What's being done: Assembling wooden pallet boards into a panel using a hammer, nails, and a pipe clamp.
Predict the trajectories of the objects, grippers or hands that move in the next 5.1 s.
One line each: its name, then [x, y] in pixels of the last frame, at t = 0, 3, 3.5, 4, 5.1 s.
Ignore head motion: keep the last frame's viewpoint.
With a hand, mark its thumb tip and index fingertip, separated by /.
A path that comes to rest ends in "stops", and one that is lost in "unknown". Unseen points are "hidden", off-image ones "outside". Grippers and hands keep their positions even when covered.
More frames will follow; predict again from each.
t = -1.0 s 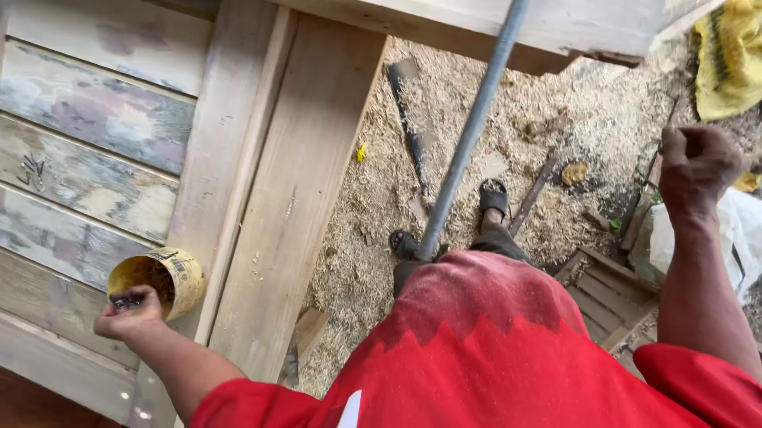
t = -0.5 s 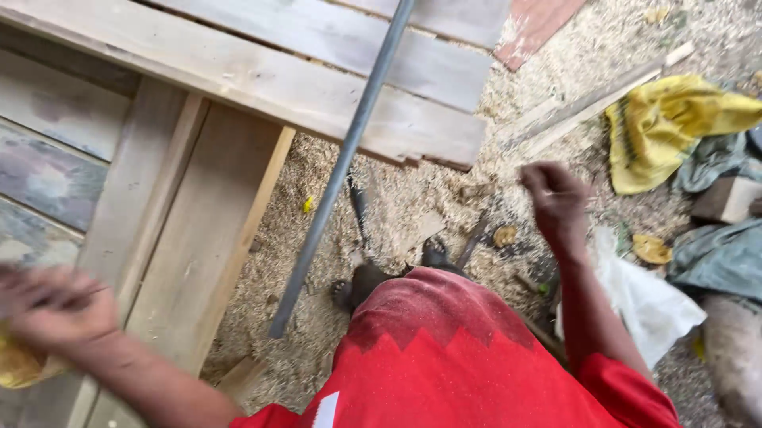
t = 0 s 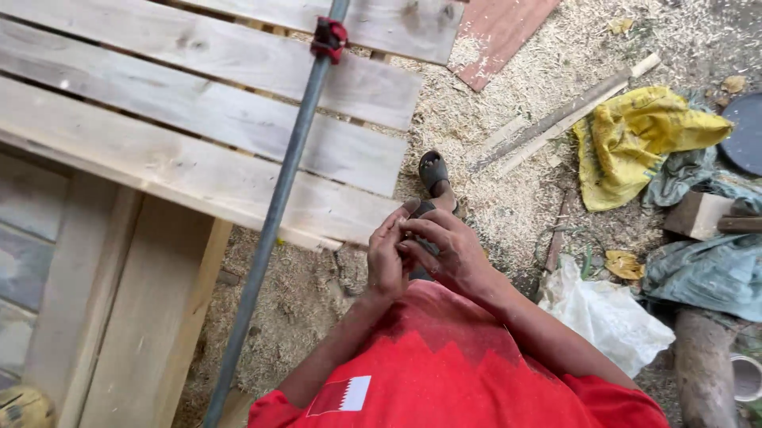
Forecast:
handful of small nails: [402, 233] [385, 42] hidden hidden [438, 62]
left hand: [396, 220]/[413, 204] [382, 26]/[382, 35] [377, 17]/[370, 20] [381, 6]/[377, 12] [431, 43]/[431, 65]

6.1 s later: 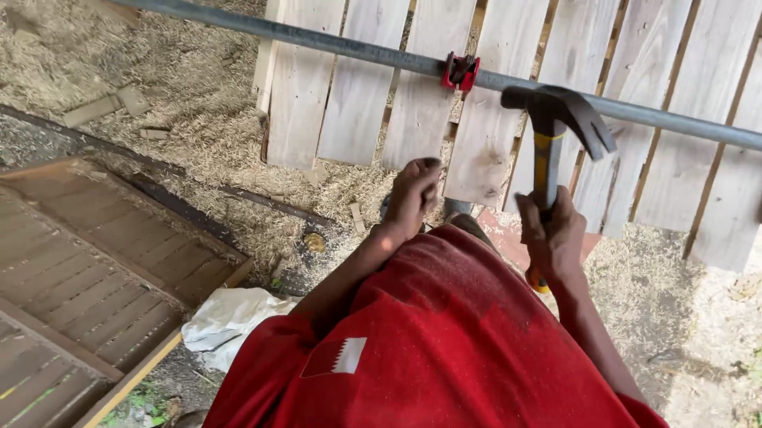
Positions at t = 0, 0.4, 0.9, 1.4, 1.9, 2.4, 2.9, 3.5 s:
claw hammer with yellow and black handle: [545, 172] [499, 99] outside outside outside outside outside outside
handful of small nails: [426, 190] [474, 120] [510, 72] [521, 26] outside outside outside [409, 29]
left hand: [438, 170]/[439, 162] [478, 120]/[480, 103] [519, 74]/[524, 65] [544, 29]/[547, 19] outside outside outside [423, 25]/[418, 8]
right hand: [514, 199]/[531, 197] [485, 141]/[502, 137] [563, 54]/[578, 47] [629, 11]/outside [626, 58]/[628, 52] [642, 30]/outside [606, 31]/outside outside

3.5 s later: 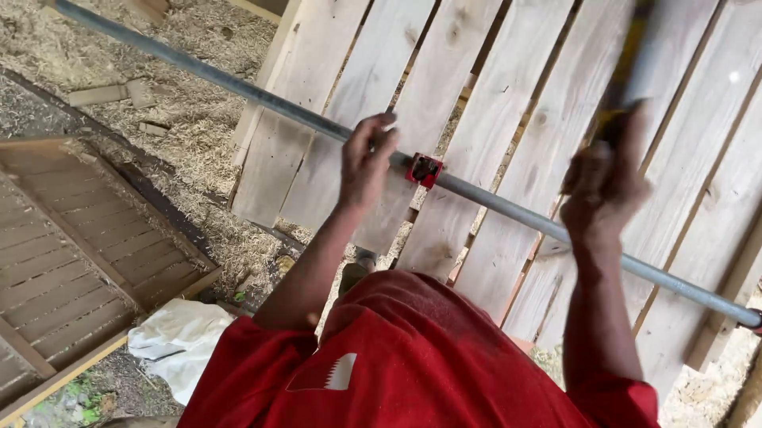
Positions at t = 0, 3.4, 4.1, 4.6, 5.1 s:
claw hammer with yellow and black handle: [629, 71] [615, 120] stops
steel pipe clamp with red jaws: [425, 170] [425, 170] [410, 187] [370, 166] [366, 169]
left hand: [393, 134]/[393, 116] [543, 169]/[548, 163] [417, 172]/[395, 173] [362, 147]/[348, 150] [347, 145]/[337, 147]
right hand: [604, 142]/[643, 102] [718, 307]/[730, 282] [566, 282]/[603, 295] [529, 263]/[557, 265] [504, 256]/[534, 262]

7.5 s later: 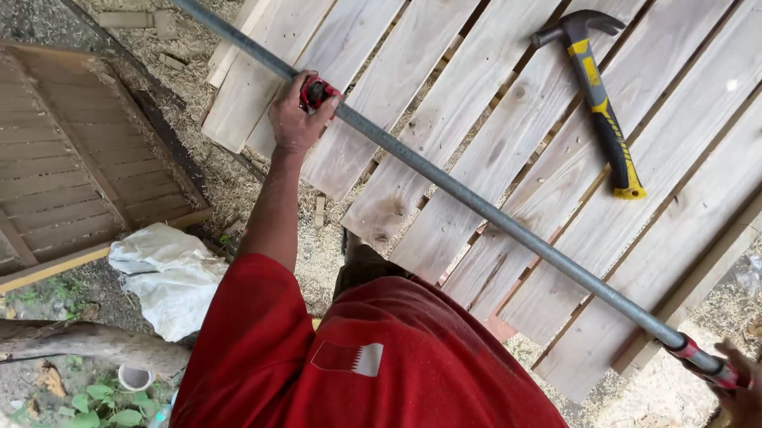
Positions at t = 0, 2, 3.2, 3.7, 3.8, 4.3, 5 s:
claw hammer with yellow and black handle: [598, 101] [598, 101] [568, 97] [470, 126] [530, 88] [523, 115] [521, 72]
steel pipe clamp with red jaws: [351, 117] [341, 102] [349, 116] stops
handful of small nails: hidden hidden [304, 176] [347, 116] [363, 70] [427, 20] [430, 7]
left hand: [334, 101]/[314, 76] [331, 101]/[317, 62] [301, 162]/[312, 151] [345, 89]/[353, 88] [362, 55]/[371, 50] [435, 3]/[432, 14] [438, 4]/[437, 4]

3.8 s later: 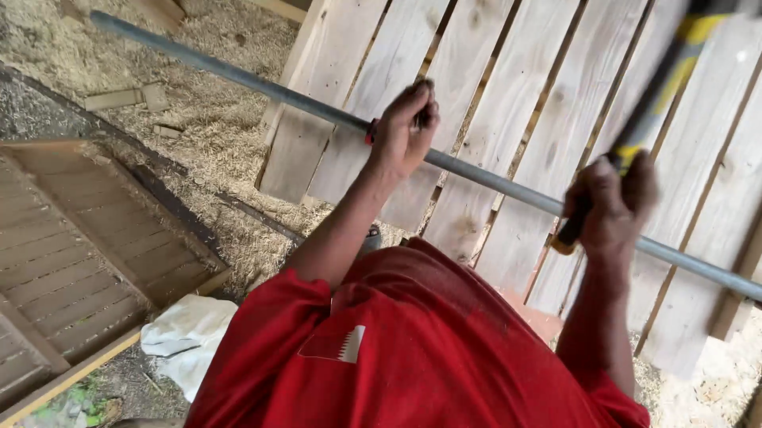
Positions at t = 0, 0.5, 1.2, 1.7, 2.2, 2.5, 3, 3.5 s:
claw hammer with yellow and black handle: [649, 107] [613, 134] [604, 100] [571, 66] [558, 41] [523, 90] [513, 96] [518, 89]
handful of small nails: [421, 115] [447, 59] [445, 48] [457, 53] [454, 62] [422, 99] [353, 181] hidden
left hand: [421, 102]/[427, 96] [454, 44]/[451, 54] [453, 44]/[450, 44] [469, 51]/[465, 50] [458, 56]/[457, 50] [410, 36]/[419, 36] [340, 167]/[344, 155] [367, 211]/[369, 205]
right hand: [594, 166]/[599, 176] [566, 173]/[576, 177] [560, 151]/[575, 150] [539, 122]/[559, 119] [528, 104]/[548, 109] [521, 114]/[540, 116] [522, 120]/[537, 119] [523, 127]/[543, 127]

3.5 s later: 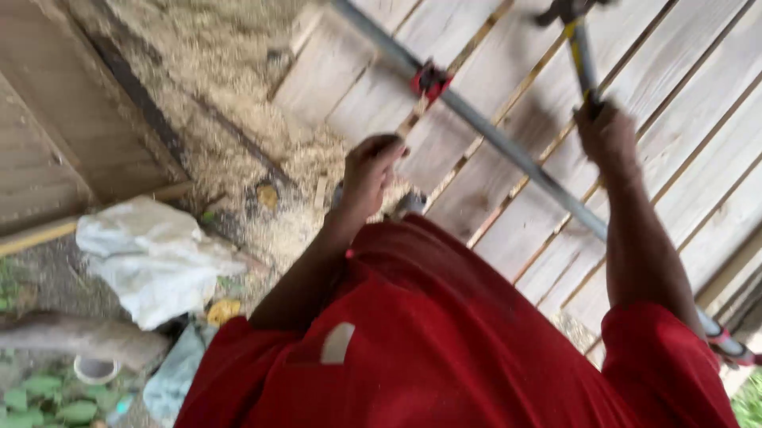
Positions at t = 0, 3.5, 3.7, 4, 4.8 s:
claw hammer with yellow and black handle: [583, 69] [648, 172] [678, 164] [587, 203] [494, 196]
left hand: [395, 150]/[397, 145] [456, 140]/[455, 133] [454, 147]/[454, 139] [452, 150]/[454, 140] [446, 149]/[451, 149]
right hand: [575, 112]/[593, 118] [650, 218]/[657, 218] [683, 225]/[682, 222] [561, 244]/[543, 233] [493, 231]/[499, 242]

